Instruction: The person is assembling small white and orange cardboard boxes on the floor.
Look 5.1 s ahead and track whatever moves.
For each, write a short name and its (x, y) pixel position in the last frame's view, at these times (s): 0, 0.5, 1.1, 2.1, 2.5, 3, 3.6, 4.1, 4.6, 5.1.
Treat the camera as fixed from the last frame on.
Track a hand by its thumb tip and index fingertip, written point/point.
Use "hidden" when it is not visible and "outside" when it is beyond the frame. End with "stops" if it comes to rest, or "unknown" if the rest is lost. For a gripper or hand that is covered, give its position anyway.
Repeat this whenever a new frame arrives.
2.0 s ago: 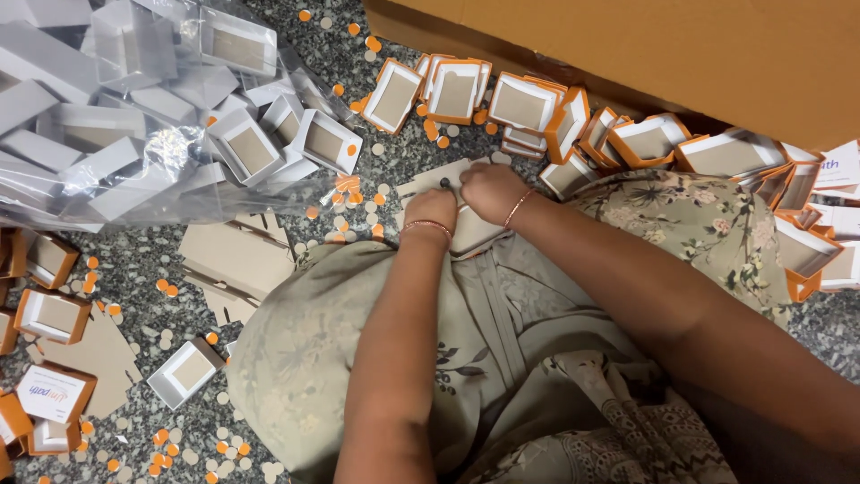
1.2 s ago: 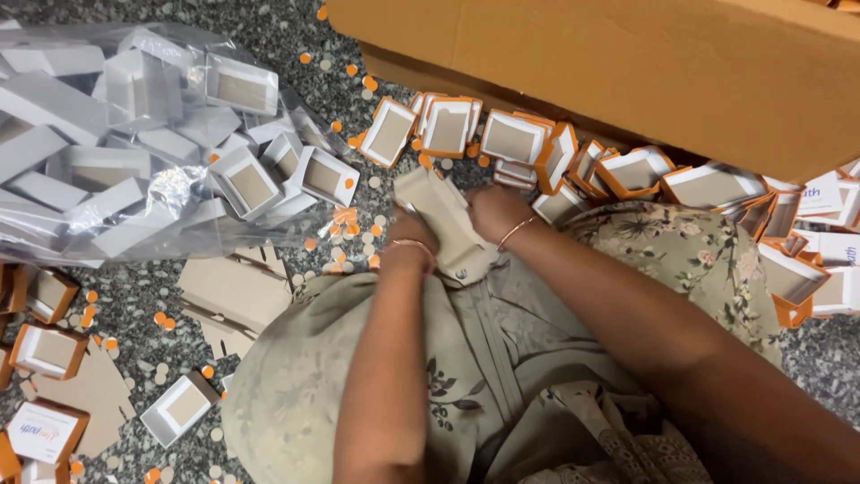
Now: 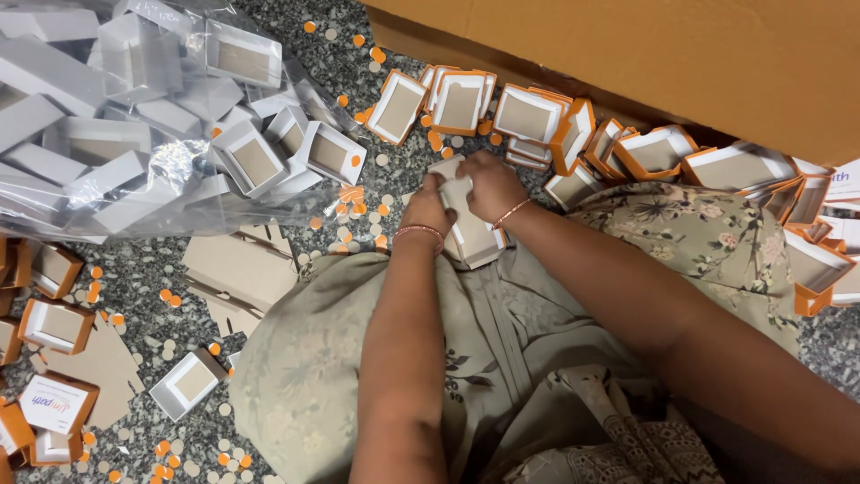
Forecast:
small white and orange cardboard box: (465, 215) (462, 214) (458, 221) (457, 229) (461, 190) (460, 187) (428, 182) (423, 183) (432, 198) (453, 204)
left hand: (453, 214)/(440, 182) (438, 199)/(448, 172) (439, 215)/(438, 187) (430, 189)/(430, 188) (434, 218)/(433, 232) (423, 199)/(421, 206) (421, 192)/(421, 193) (469, 229)/(456, 206) (440, 206)/(417, 202) (428, 187)/(423, 175)
right hand: (474, 194)/(460, 177) (465, 184)/(458, 181) (466, 200)/(460, 197) (466, 199)/(460, 199) (451, 236)/(457, 202) (458, 225)/(451, 220) (471, 214)/(464, 209) (468, 214)/(466, 201) (466, 230)/(464, 216) (470, 194)/(448, 168)

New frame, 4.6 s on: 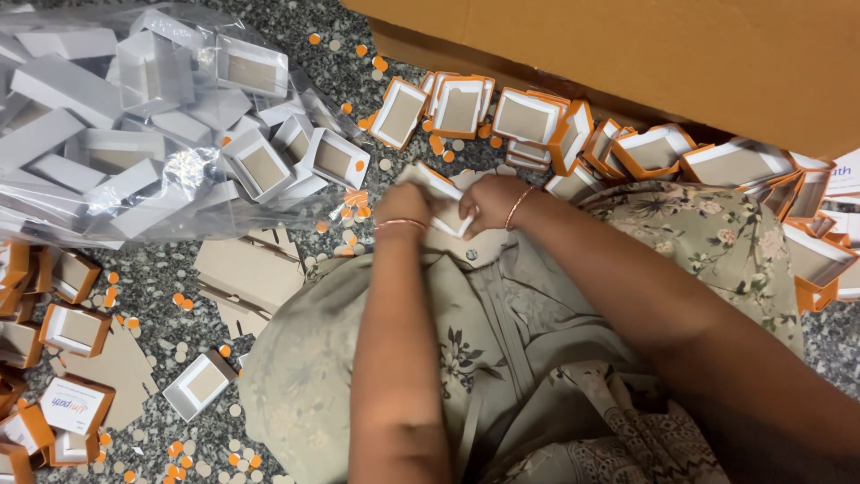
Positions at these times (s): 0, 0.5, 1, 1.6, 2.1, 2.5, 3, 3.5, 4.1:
small white and orange cardboard box: (435, 199) (456, 203) (460, 214) (458, 218) (459, 224) (457, 208) (457, 201) (449, 210) (440, 188)
left hand: (443, 206)/(421, 203) (432, 188)/(427, 176) (440, 204)/(445, 187) (442, 205)/(434, 178) (455, 213)/(447, 197) (430, 197)/(428, 197) (434, 214)/(439, 231) (424, 188)/(430, 184) (439, 207)/(428, 200)
right hand: (469, 230)/(467, 216) (472, 194)/(451, 168) (460, 190)/(455, 189) (468, 204)/(462, 202) (474, 209)/(471, 204) (466, 190)/(452, 183) (462, 235)/(459, 221) (469, 204)/(451, 203) (471, 208)/(466, 198)

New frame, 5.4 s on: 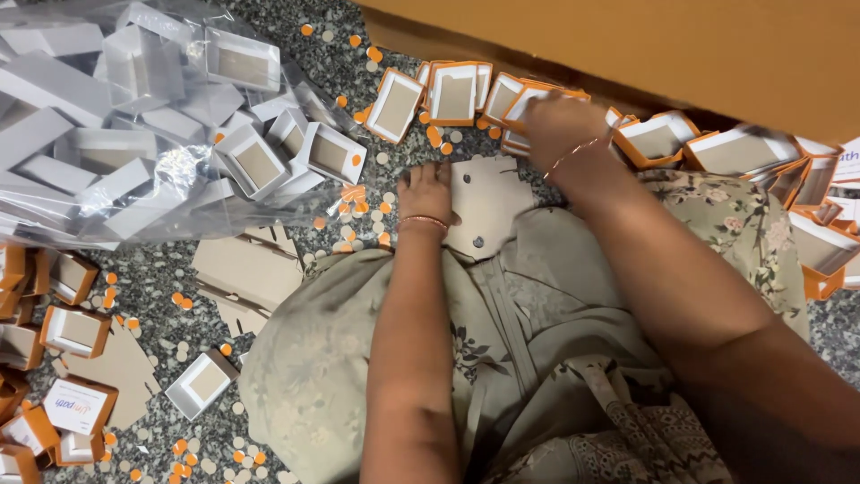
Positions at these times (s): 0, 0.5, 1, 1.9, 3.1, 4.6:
small white and orange cardboard box: (478, 207) (472, 212) (472, 214) (495, 187) (429, 226) (456, 224)
left hand: (457, 226)/(445, 158) (458, 231)/(444, 169) (447, 193)/(447, 189) (418, 178)/(427, 173) (465, 230)/(471, 143) (439, 215)/(445, 212)
right hand: (547, 138)/(542, 124) (497, 196)/(482, 168) (487, 184)/(483, 181) (534, 114)/(549, 53) (488, 176)/(494, 170) (485, 191)/(497, 196)

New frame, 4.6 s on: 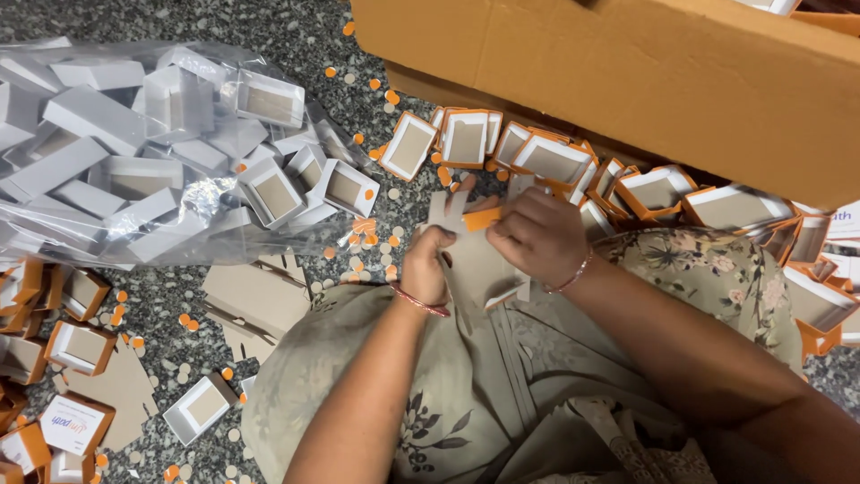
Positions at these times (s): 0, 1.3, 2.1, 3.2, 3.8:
small white and orange cardboard box: (478, 250) (462, 254) (461, 247) (450, 240) (461, 246)
left hand: (446, 245)/(453, 242) (442, 238)/(435, 235) (442, 243)/(444, 240) (440, 245)/(393, 206) (441, 238)/(448, 217)
right hand: (493, 223)/(505, 228) (474, 229)/(475, 227) (484, 239)/(482, 241) (466, 224)/(450, 199) (468, 226)/(461, 211)

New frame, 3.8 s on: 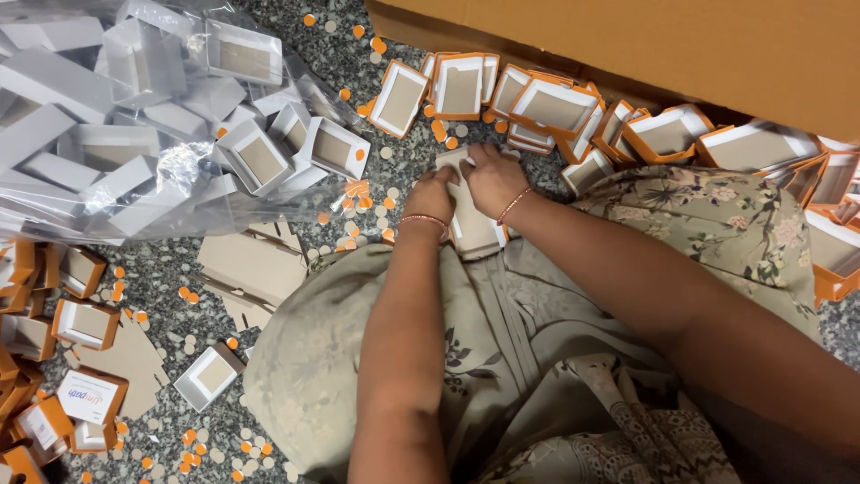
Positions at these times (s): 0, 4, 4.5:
small white and orange cardboard box: (469, 207) (488, 168) (488, 168)
right hand: (474, 186)/(466, 170) (788, 409)/(794, 381) (804, 329)/(812, 303)

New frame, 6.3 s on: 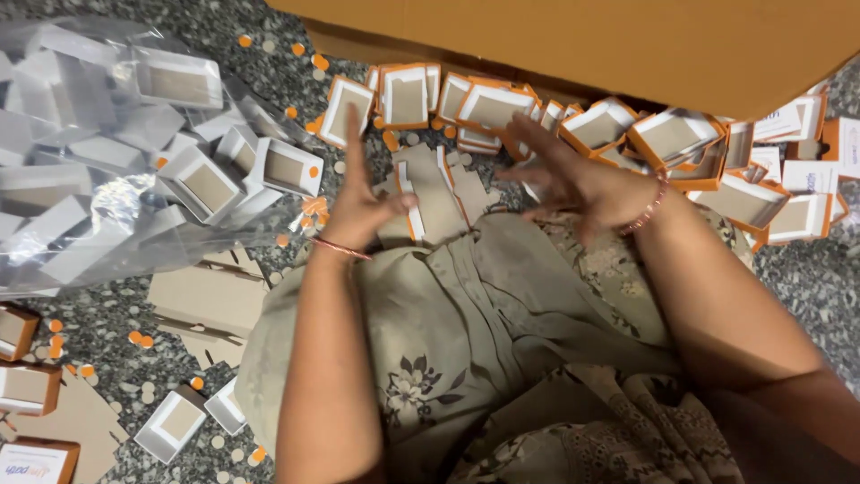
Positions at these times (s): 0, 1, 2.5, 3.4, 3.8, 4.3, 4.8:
small white and orange cardboard box: (431, 194) (431, 194) (429, 201) (428, 204) (433, 206) (426, 174) (446, 177)
left hand: (426, 205)/(359, 115) (507, 270)/(526, 245) (413, 201)/(420, 172) (416, 198)/(403, 170) (424, 191)/(415, 174) (397, 169)/(393, 165) (412, 195)/(415, 209)
right hand: (566, 253)/(515, 127) (535, 139)/(487, 143) (442, 175)/(435, 174) (437, 182)/(432, 181) (443, 190)/(440, 182) (427, 176)/(421, 161) (424, 223)/(430, 205)

